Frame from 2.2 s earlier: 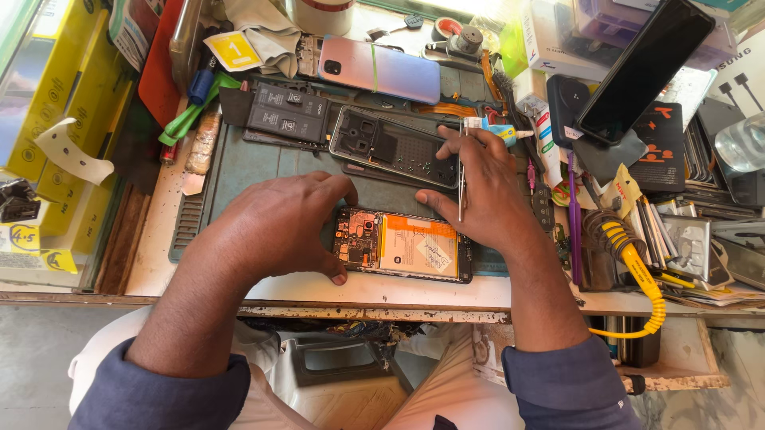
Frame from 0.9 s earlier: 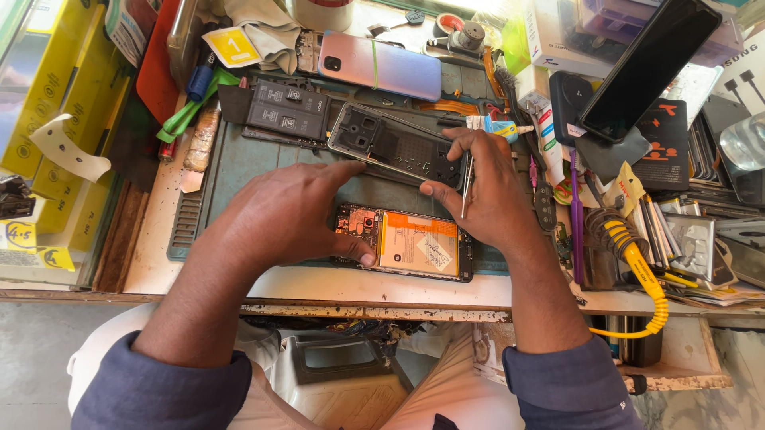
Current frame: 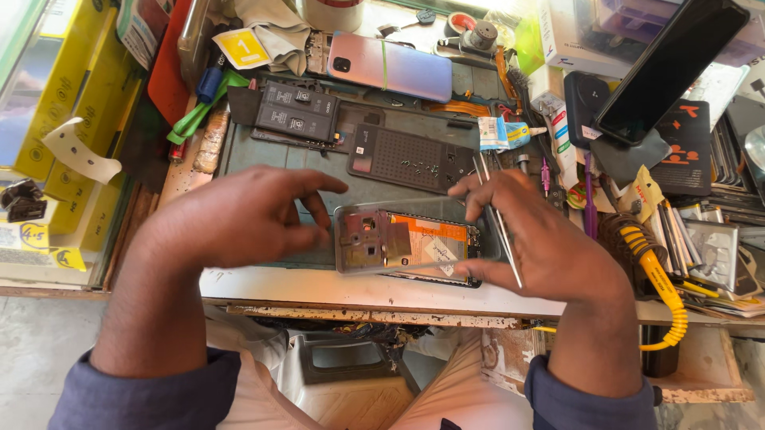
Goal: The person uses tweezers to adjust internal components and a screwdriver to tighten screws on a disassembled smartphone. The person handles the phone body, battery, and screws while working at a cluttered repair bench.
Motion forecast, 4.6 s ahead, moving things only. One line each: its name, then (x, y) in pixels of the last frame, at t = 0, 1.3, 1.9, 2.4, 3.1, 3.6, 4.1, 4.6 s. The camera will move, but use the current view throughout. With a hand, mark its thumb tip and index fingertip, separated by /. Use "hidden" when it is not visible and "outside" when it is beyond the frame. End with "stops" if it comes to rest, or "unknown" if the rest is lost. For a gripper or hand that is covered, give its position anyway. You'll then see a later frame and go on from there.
opened smartphone with orange battery: (409, 248) (390, 243) (386, 249) (398, 250) (416, 244) (406, 246) (401, 240) (401, 241)
phone mid-frame housing: (409, 238) (388, 239) (384, 244) (394, 245) (412, 239) (402, 242) (396, 236) (396, 237)
metal tweezers: (498, 220) (432, 243) (421, 248) (428, 246) (452, 242) (436, 252) (429, 259) (430, 260)
left hand: (321, 239)/(342, 184) (348, 279)/(358, 204) (352, 277)/(367, 190) (348, 274)/(372, 225) (359, 265)/(376, 216) (350, 287)/(357, 251) (345, 276)/(351, 238) (348, 277)/(350, 239)
right hand: (460, 273)/(472, 210) (400, 264)/(413, 234) (402, 256)/(408, 247) (402, 252)/(415, 243) (421, 246)/(428, 239) (407, 260)/(414, 243) (410, 269)/(416, 254) (414, 270)/(416, 249)

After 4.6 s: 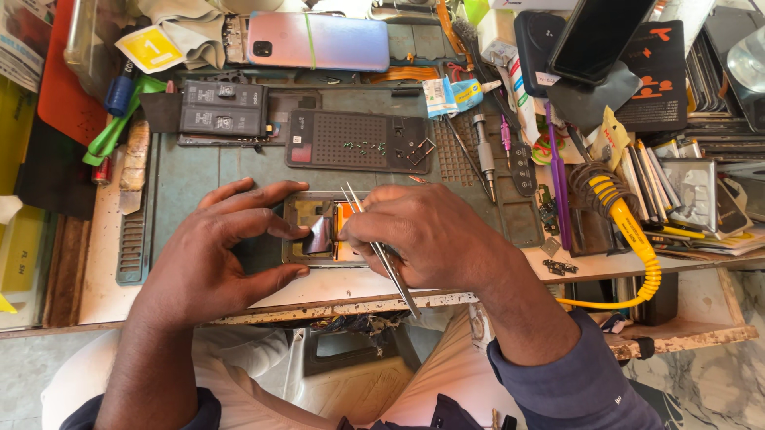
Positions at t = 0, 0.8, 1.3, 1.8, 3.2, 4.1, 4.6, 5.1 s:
opened smartphone with orange battery: (347, 233) (343, 236) (345, 234) (352, 229) (342, 236) (321, 249) (325, 243) (327, 245)
phone mid-frame housing: (343, 229) (341, 231) (341, 230) (349, 225) (338, 232) (316, 245) (320, 241) (322, 242)
metal tweezers: (380, 248) (379, 244) (380, 243) (411, 219) (376, 255) (358, 269) (357, 279) (357, 266)
left hand: (299, 278)/(295, 238) (295, 281)/(290, 240) (298, 280)/(291, 241) (296, 274)/(291, 231) (298, 280)/(292, 244) (281, 291)/(278, 253) (283, 287)/(280, 249) (285, 285)/(282, 248)
right hand: (366, 261)/(362, 239) (359, 254)/(355, 235) (358, 255)/(352, 232) (371, 219)/(364, 197) (362, 261)/(351, 244) (345, 266)/(331, 254) (354, 258)/(341, 256) (344, 261)/(336, 256)

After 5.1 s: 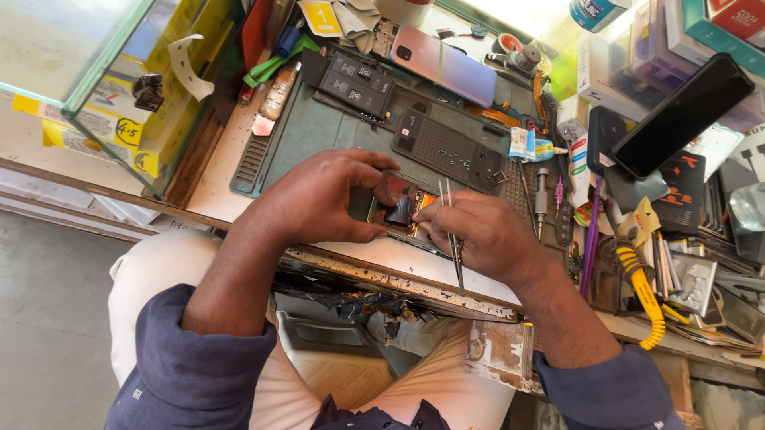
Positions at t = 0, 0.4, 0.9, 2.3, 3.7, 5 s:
opened smartphone with orange battery: (421, 215) (421, 213) (437, 221) (443, 223) (437, 220) (428, 216)
phone mid-frame housing: (417, 211) (417, 210) (433, 219) (440, 222) (435, 219) (423, 212)
metal tweezers: (453, 235) (452, 241) (491, 235) (535, 190) (535, 210) (535, 210)
left hand: (377, 235)/(384, 204) (379, 237)/(387, 205) (384, 236)/(391, 207) (384, 245)/(420, 157) (386, 244)/(423, 166) (319, 214)/(441, 173)
right hand: (429, 233)/(429, 225) (427, 238)/(425, 224) (453, 235)/(460, 209) (519, 215)/(547, 229) (457, 269)/(459, 195) (436, 281)/(475, 194)

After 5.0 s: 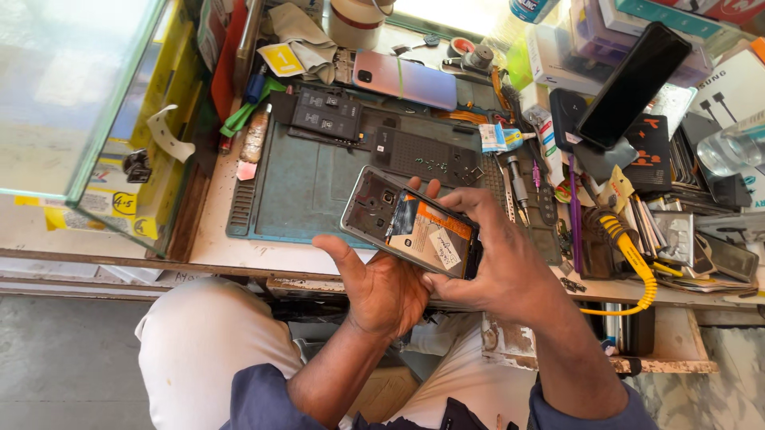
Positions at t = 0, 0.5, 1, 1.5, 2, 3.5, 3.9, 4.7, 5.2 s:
opened smartphone with orange battery: (412, 223) (415, 229) (417, 227) (412, 229) (402, 230) (409, 234) (424, 246) (440, 306) (437, 309)
phone mid-frame housing: (408, 221) (409, 225) (410, 224) (407, 226) (400, 228) (408, 232) (423, 244) (440, 303) (437, 307)
left hand: (313, 242)/(417, 182) (317, 240)/(425, 192) (326, 231)/(425, 194) (349, 222)/(425, 193) (361, 208)/(424, 195) (404, 221)/(438, 196) (417, 232)/(456, 209) (440, 290)/(480, 295) (448, 303)/(492, 301)
right hand: (432, 281)/(452, 195) (426, 295)/(442, 201) (429, 290)/(439, 209) (428, 296)/(414, 242) (421, 291)/(414, 250) (496, 267)/(476, 296) (502, 267)/(476, 292) (483, 259)/(475, 285) (496, 247)/(492, 271)

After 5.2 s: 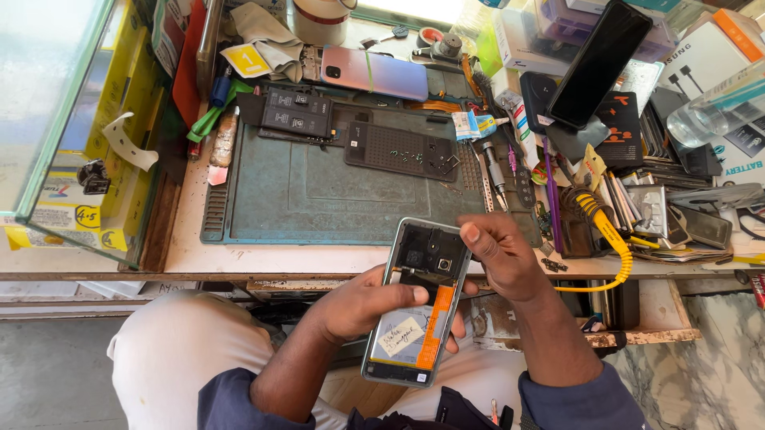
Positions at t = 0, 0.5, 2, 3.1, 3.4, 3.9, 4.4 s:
opened smartphone with orange battery: (416, 301) (410, 308) (413, 278) (360, 224) (343, 230) (347, 231) (409, 235)
phone mid-frame housing: (416, 299) (410, 306) (413, 278) (360, 224) (340, 230) (344, 229) (409, 230)
left hand: (423, 294)/(469, 288) (418, 309)/(457, 289) (417, 309)/(434, 231) (322, 215)/(343, 186) (336, 214)/(337, 181) (350, 226)/(357, 170) (379, 229)/(366, 156)
right hand: (471, 233)/(471, 258) (451, 236)/(471, 258) (432, 257)/(445, 185) (394, 275)/(402, 231) (383, 280)/(386, 239) (422, 282)/(425, 226) (469, 267)/(470, 256)

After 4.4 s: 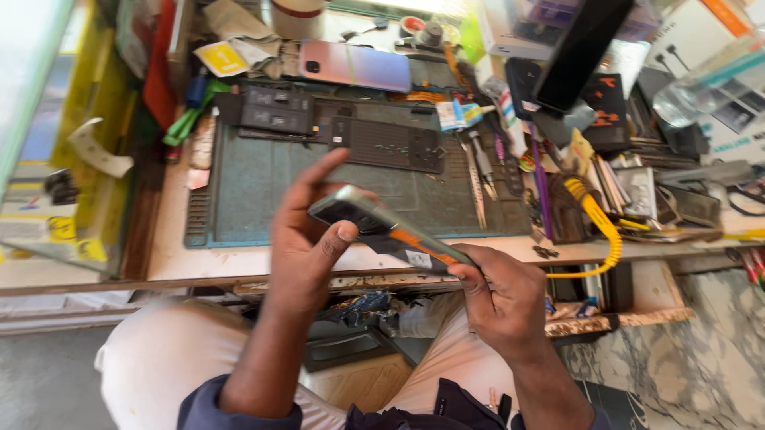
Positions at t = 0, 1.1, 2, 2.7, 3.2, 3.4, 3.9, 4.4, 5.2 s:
opened smartphone with orange battery: (392, 234) (403, 206) (399, 209) (391, 214) (396, 212) (390, 210) (395, 213) (390, 213) (389, 209)
phone mid-frame housing: (392, 229) (403, 199) (399, 203) (391, 208) (396, 205) (390, 203) (396, 206) (390, 208) (387, 207)
left hand: (355, 231)/(343, 156) (390, 192)/(366, 177) (395, 195)/(370, 185) (400, 199)/(360, 195) (363, 181)/(369, 191) (361, 173)/(360, 186) (383, 191)/(364, 191) (382, 191)/(363, 192) (378, 210)/(343, 160)
right hand: (456, 264)/(457, 252) (430, 222)/(423, 194) (423, 224)/(424, 197) (413, 224)/(415, 201) (421, 225)/(420, 201) (418, 222)/(414, 203) (418, 225)/(412, 200) (417, 224)/(413, 201) (416, 215)/(406, 191)

